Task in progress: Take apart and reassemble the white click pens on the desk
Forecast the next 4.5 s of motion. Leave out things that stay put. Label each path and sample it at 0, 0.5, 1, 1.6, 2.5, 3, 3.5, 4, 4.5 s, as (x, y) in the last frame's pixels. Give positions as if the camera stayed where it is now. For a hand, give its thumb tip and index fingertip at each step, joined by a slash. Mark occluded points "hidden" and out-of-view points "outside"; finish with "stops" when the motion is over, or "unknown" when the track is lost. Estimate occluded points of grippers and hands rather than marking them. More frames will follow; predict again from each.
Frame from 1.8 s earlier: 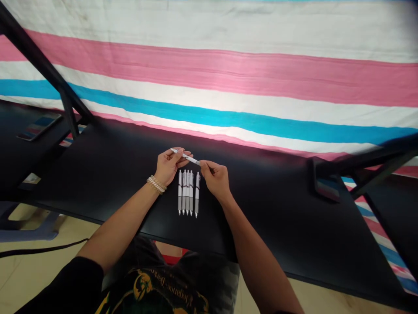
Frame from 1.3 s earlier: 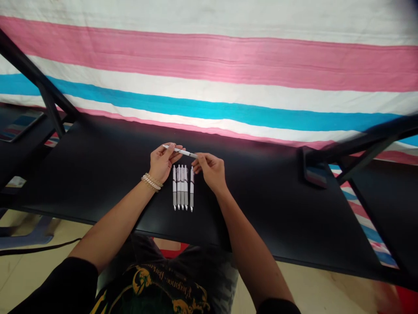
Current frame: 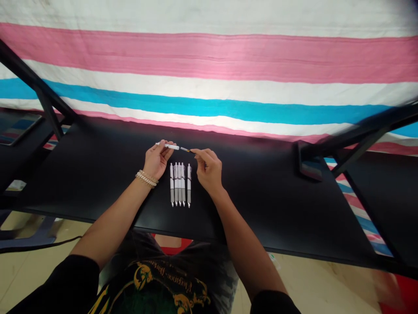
white click pen with grey grip: (175, 147) (179, 153) (179, 152) (153, 156) (146, 149) (160, 146) stops
white click pen with grey grip: (189, 185) (189, 185) (189, 185) (189, 185) (189, 185) (199, 170) (197, 162) (184, 154) (182, 153)
left hand: (164, 140)/(165, 142) (172, 143)/(172, 145) (170, 142)/(170, 144) (141, 133)/(150, 143) (124, 127)/(137, 137) (160, 152)/(162, 136) (161, 145)/(162, 136) (175, 145)/(177, 145) (171, 143)/(173, 145)
right hand: (200, 154)/(190, 150) (194, 158)/(192, 146) (192, 158)/(191, 150) (186, 160)/(186, 155) (191, 182)/(189, 178) (200, 174)/(196, 170) (200, 167)/(196, 162) (193, 159)/(190, 158) (191, 160)/(189, 154)

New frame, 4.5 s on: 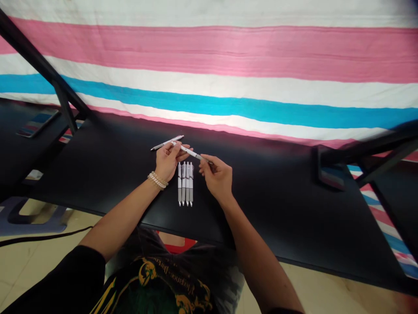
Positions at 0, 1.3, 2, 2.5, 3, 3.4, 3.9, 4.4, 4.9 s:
white click pen with grey grip: (192, 153) (186, 147) (194, 156) (194, 156) (191, 154) (191, 155) (162, 160) (153, 155) (161, 148)
left hand: (181, 141)/(183, 144) (173, 138)/(174, 141) (184, 144)/(185, 146) (183, 143)/(183, 146) (181, 141)/(182, 144) (182, 142)/(182, 144) (152, 133)/(162, 139) (133, 128)/(150, 127) unknown
right hand: (201, 160)/(199, 154) (212, 160)/(201, 153) (203, 162)/(199, 160) (203, 161)/(203, 153) (203, 161)/(208, 151) (203, 161)/(206, 155) (205, 159)/(208, 154) (205, 159)/(207, 155) (192, 196)/(191, 191)

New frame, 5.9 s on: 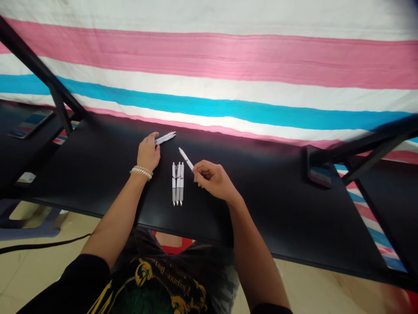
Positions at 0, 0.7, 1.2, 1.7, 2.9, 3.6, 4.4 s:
white click pen with grey grip: (190, 165) (186, 153) (185, 151) (188, 153) (187, 154) stops
left hand: (160, 145)/(161, 133) (177, 142)/(180, 142) stops
right hand: (195, 174)/(194, 173) (197, 158)/(194, 154) (196, 159)/(194, 154) (197, 159)/(196, 152) (199, 161)/(194, 151) (197, 162)/(199, 151) (196, 162)/(194, 156)

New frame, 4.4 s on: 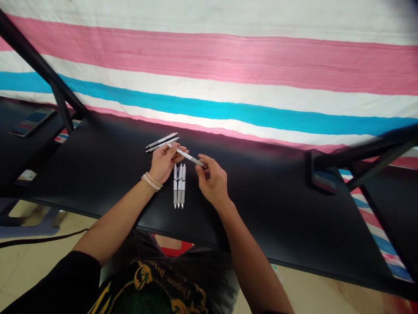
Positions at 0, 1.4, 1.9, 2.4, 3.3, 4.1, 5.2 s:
white click pen with grey grip: (187, 156) (165, 146) (162, 144) (162, 142) (158, 144) stops
white click pen with grey grip: (183, 186) (183, 186) (188, 182) (186, 173) (188, 156) (187, 155) (185, 153)
left hand: (177, 143)/(179, 146) (173, 150)/(169, 147) (160, 148)/(161, 134) (166, 145)/(164, 134) (178, 144)/(179, 144) (178, 144)/(178, 146) (174, 143)/(176, 145)
right hand: (199, 165)/(197, 159) (185, 198)/(182, 192) (192, 192)/(189, 194) (189, 182)/(189, 180) (201, 160)/(195, 160) (198, 164)/(196, 162) (208, 161)/(199, 155)

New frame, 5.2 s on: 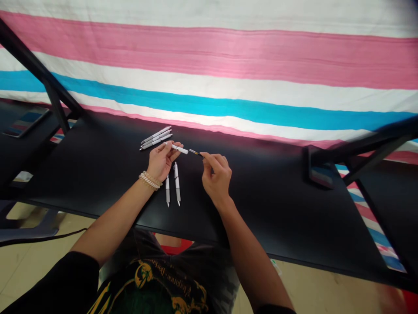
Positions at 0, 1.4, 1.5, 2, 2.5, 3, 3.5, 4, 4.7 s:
white click pen with grey grip: (184, 151) (186, 154) (186, 154) (184, 154) (184, 152) (184, 154) (172, 158) (141, 153) (160, 145)
left hand: (172, 141)/(174, 143) (175, 142)/(176, 143) (175, 142)/(176, 143) (173, 141)/(172, 136) (172, 140)/(174, 140) (173, 140)/(175, 141) (166, 135)/(168, 139) (120, 126)/(132, 133) (164, 146)/(161, 144)
right hand: (207, 159)/(197, 153) (199, 160)/(196, 162) (200, 159)/(195, 164) (194, 164)/(193, 160) (195, 161)/(195, 160) (195, 162)/(193, 162) (193, 163)/(189, 164) (193, 164)/(192, 164) (179, 193)/(180, 193)

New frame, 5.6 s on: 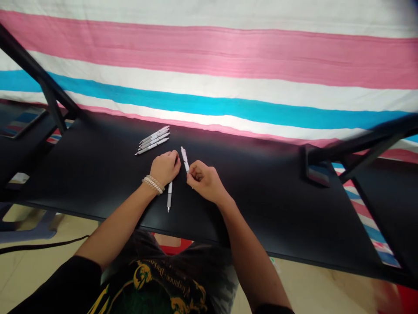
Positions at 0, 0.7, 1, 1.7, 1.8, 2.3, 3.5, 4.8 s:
white click pen with grey grip: (187, 167) (185, 156) (183, 153) (183, 153) (182, 153) (174, 146) (185, 155) (182, 153)
left hand: (179, 159)/(178, 160) (176, 143)/(175, 144) (172, 141)/(174, 143) (173, 142)/(174, 143) (173, 142)/(174, 143) (164, 138)/(166, 140) (174, 143)/(175, 145) (171, 141)/(172, 142)
right hand: (188, 175)/(191, 176) (193, 160)/(191, 166) (192, 161)/(192, 154) (195, 160)/(193, 155) (194, 162)/(192, 156) (206, 158)/(196, 151) (197, 160)/(198, 159) (192, 162)/(192, 159)

